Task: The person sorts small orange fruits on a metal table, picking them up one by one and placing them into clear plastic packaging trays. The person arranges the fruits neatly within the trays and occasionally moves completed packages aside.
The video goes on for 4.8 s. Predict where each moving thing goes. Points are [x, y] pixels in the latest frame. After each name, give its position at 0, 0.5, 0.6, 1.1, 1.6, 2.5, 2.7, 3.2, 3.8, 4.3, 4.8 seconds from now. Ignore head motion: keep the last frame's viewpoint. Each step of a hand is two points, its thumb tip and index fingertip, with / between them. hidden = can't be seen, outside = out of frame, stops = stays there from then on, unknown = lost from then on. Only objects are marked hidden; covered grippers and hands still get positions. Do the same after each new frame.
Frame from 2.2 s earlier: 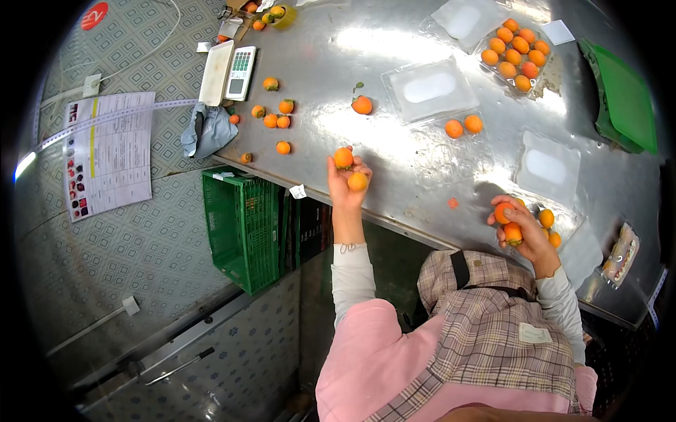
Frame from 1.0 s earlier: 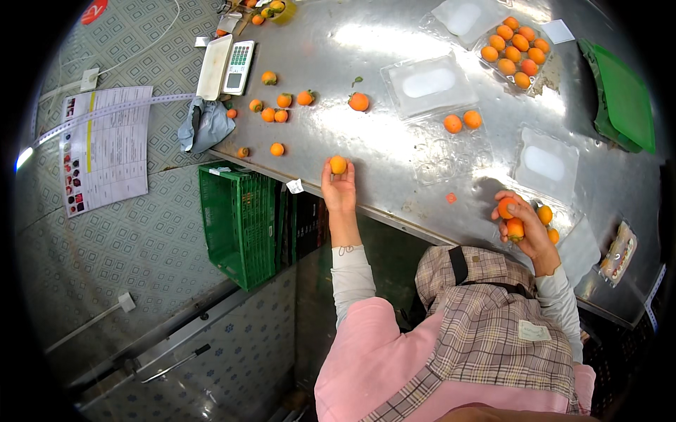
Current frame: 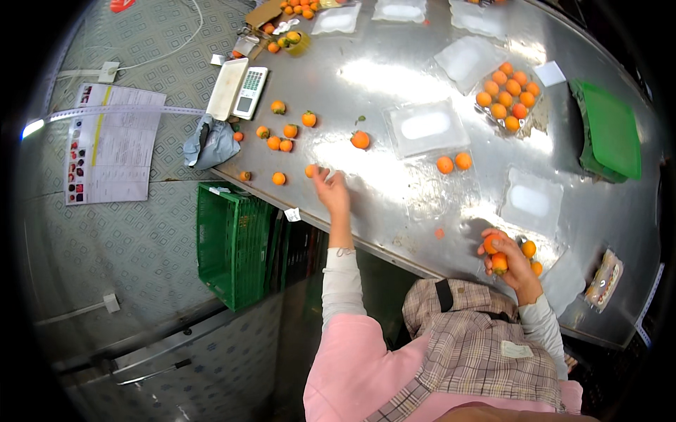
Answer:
small yellow-orange fruit: [312, 171] [306, 140] stops
deep orange fruit: [360, 139] [329, 143] [324, 144] [343, 166] [404, 230] hidden hidden [389, 210] stops
small orange fruit: [492, 244] [502, 240] [502, 241] [501, 245] [472, 247] [438, 233] [420, 242] stops
small orange fruit: [500, 262] [509, 260] [509, 259] [507, 264] [473, 265] [442, 251] [430, 259] stops
left hand: [339, 170]/[316, 164] [343, 142]/[341, 129] [331, 146]/[320, 133] [351, 169]/[337, 157] [406, 232]/[399, 218] [433, 241]/[432, 223] [422, 236]/[419, 224] [409, 231]/[408, 228] [425, 221]/[423, 206] [459, 222]/[461, 215] [462, 226]/[464, 217]
right hand: [494, 240]/[485, 235] [506, 235]/[497, 230] [506, 235]/[497, 231] [503, 238]/[494, 234] [478, 231]/[460, 236] [554, 271]/[548, 259] [583, 328]/[587, 323] [528, 364]/[529, 366] [525, 362]/[532, 368] [522, 352]/[535, 354] [515, 366]/[521, 369]

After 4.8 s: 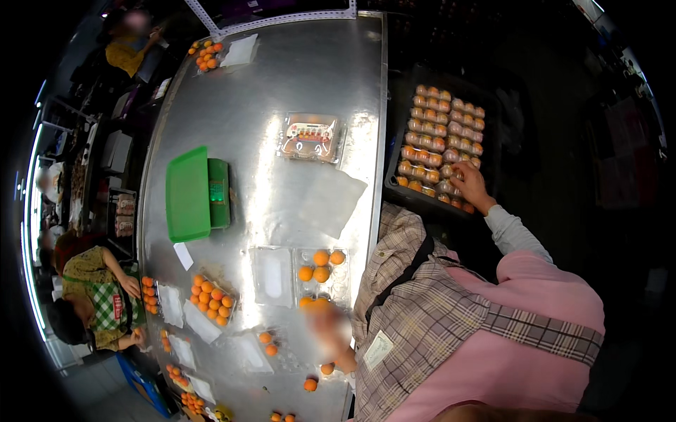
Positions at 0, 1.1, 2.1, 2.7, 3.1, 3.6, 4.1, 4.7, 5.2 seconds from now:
labeled clear clamshell pack of fruit: hidden hidden hidden hidden [427, 164] [369, 129] [315, 138] [295, 184] [310, 218]
left hand: [321, 313]/[316, 309] [328, 324]/[324, 325] [327, 320]/[322, 320] [326, 324]/[319, 323] [324, 325]/[318, 322] [300, 321]/[289, 321] [309, 319]/[300, 316] [374, 227]/[364, 214] [321, 237]/[310, 232]
right hand: [453, 179]/[454, 167] [378, 148]/[375, 133] [428, 173]/[420, 157] [437, 153]/[432, 136] [432, 166]/[426, 151] [407, 119]/[398, 121] [333, 120]/[326, 124] [326, 186]/[314, 172] [348, 236]/[323, 215]

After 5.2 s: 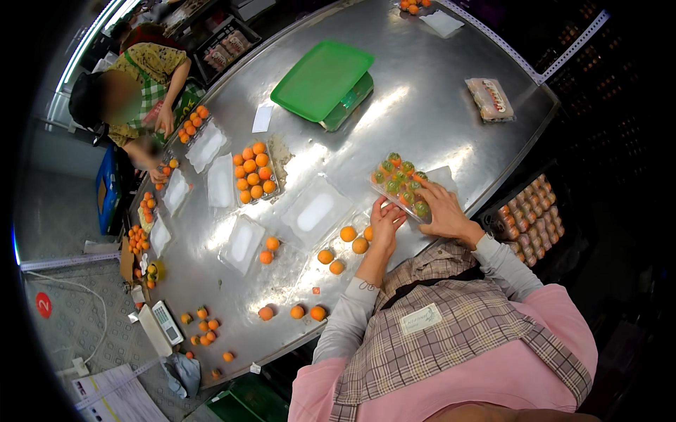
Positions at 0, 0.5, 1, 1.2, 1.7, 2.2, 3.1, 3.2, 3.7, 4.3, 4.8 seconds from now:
labeled clear clamshell pack of fruit: [404, 187] [412, 173] [410, 176] [404, 179] [399, 183] [405, 179] [403, 178] [401, 178] [411, 189] [418, 188] [418, 188]
left hand: [396, 208]/[387, 197] [373, 188]/[352, 179] [387, 198]/[376, 192] [409, 206]/[397, 197] [416, 203]/[401, 193] [423, 196]/[404, 183] [413, 196]/[401, 189] [412, 198]/[400, 191] [413, 210]/[405, 206] [417, 225]/[413, 218] [395, 220]/[401, 215]
right hand: [420, 226]/[418, 194] [441, 162]/[426, 166] [427, 202]/[409, 162] [418, 209]/[407, 165] [417, 204]/[408, 159] [425, 192]/[411, 155] [421, 199]/[410, 157] [420, 198]/[410, 157] [443, 122]/[440, 107] [417, 213]/[415, 198] [412, 217]/[412, 206]

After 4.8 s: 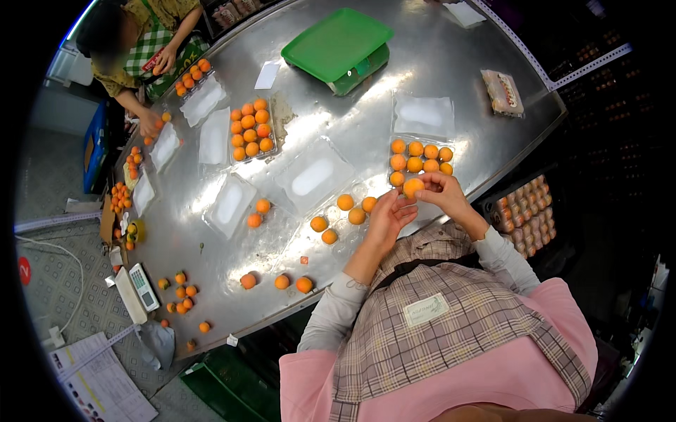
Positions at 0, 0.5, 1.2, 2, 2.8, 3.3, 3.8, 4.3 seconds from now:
small orange fruit: [413, 189] [393, 204] [384, 218] [325, 244] [329, 238] [338, 229] [248, 240] [250, 235]
left hand: [397, 194]/[402, 191] [397, 218]/[382, 196] [378, 234]/[366, 217] [328, 248]/[316, 239] [337, 242]/[322, 231] [339, 233]/[326, 225] [254, 237]/[239, 238] [254, 233]/[242, 232]
right hand: [416, 193]/[415, 182] [402, 204]/[394, 200] [389, 228]/[378, 207] [396, 222]/[385, 204] [395, 223]/[384, 205] [398, 217]/[391, 197] [396, 218]/[387, 198] [401, 211]/[395, 191]

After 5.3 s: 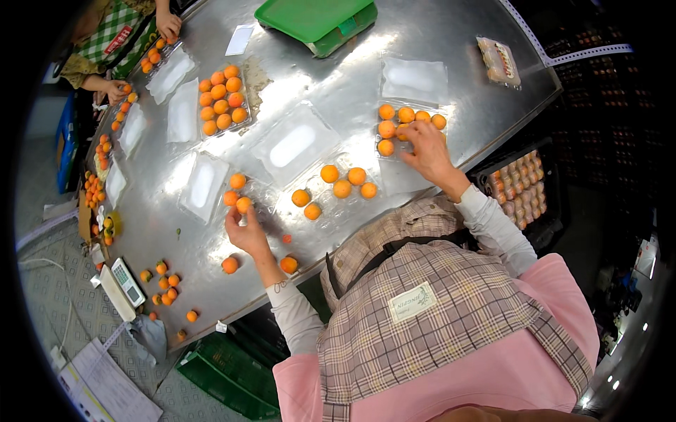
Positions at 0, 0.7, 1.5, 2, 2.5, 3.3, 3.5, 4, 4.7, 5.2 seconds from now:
small yellow-orange fruit: [404, 132] [380, 169] [330, 191] [256, 234] [250, 243] stops
deep orange fruit with green calyx: [421, 153] [421, 153] [421, 153] [421, 153] [421, 153] [390, 178] [373, 189] [364, 193] [356, 193] [356, 197]
left hand: [248, 208]/[234, 207] [370, 194]/[352, 168] [318, 195]/[330, 183] [263, 232]/[254, 228] [256, 244]/[242, 241] [335, 193]/[337, 179] [363, 191]/[368, 174] [376, 202]/[352, 176] [354, 203]/[347, 177] [352, 207]/[349, 180]
right hand: [407, 152]/[402, 133] [385, 159]/[385, 171] [373, 178]/[371, 177] [391, 166]/[389, 166] [428, 146]/[428, 138] [399, 190]/[391, 168] [388, 197]/[376, 176] [373, 193]/[362, 179] [372, 199]/[363, 182] [373, 200]/[363, 185]

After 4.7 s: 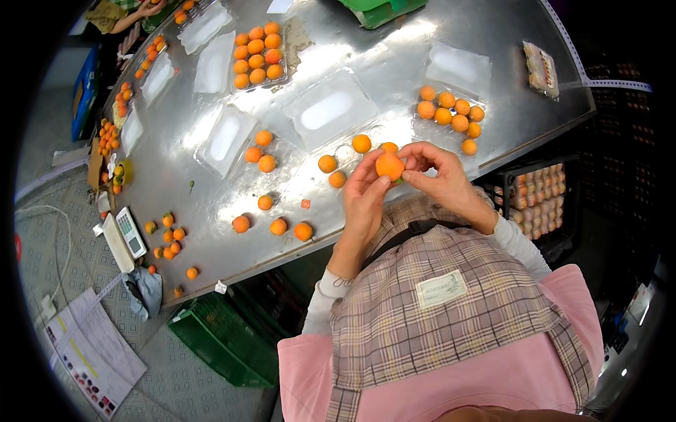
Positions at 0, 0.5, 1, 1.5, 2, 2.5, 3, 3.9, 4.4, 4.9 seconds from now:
deep orange fruit with green calyx: [390, 167] [389, 170] [390, 174] [258, 194] [258, 179] stops
small orange fruit: [426, 110] [426, 110] [426, 110] [426, 110] [426, 110] [426, 110] [418, 119] [335, 153] [343, 151] [344, 151]
left hand: [385, 176]/[382, 149] [383, 180]/[382, 152] [400, 191]/[385, 160] [270, 193]/[253, 187] [265, 181]/[252, 175] [263, 182]/[248, 178] [320, 175]/[300, 158] [330, 157]/[333, 143] [328, 156]/[337, 138] [328, 151]/[339, 136]
right hand: [405, 175]/[398, 157] [406, 177]/[398, 160] [405, 171]/[398, 154] [413, 161]/[407, 148] [459, 133]/[458, 120] [446, 128]/[444, 107] [424, 123]/[420, 112] [516, 61]/[509, 51] [355, 165]/[345, 131] [354, 166]/[345, 137]

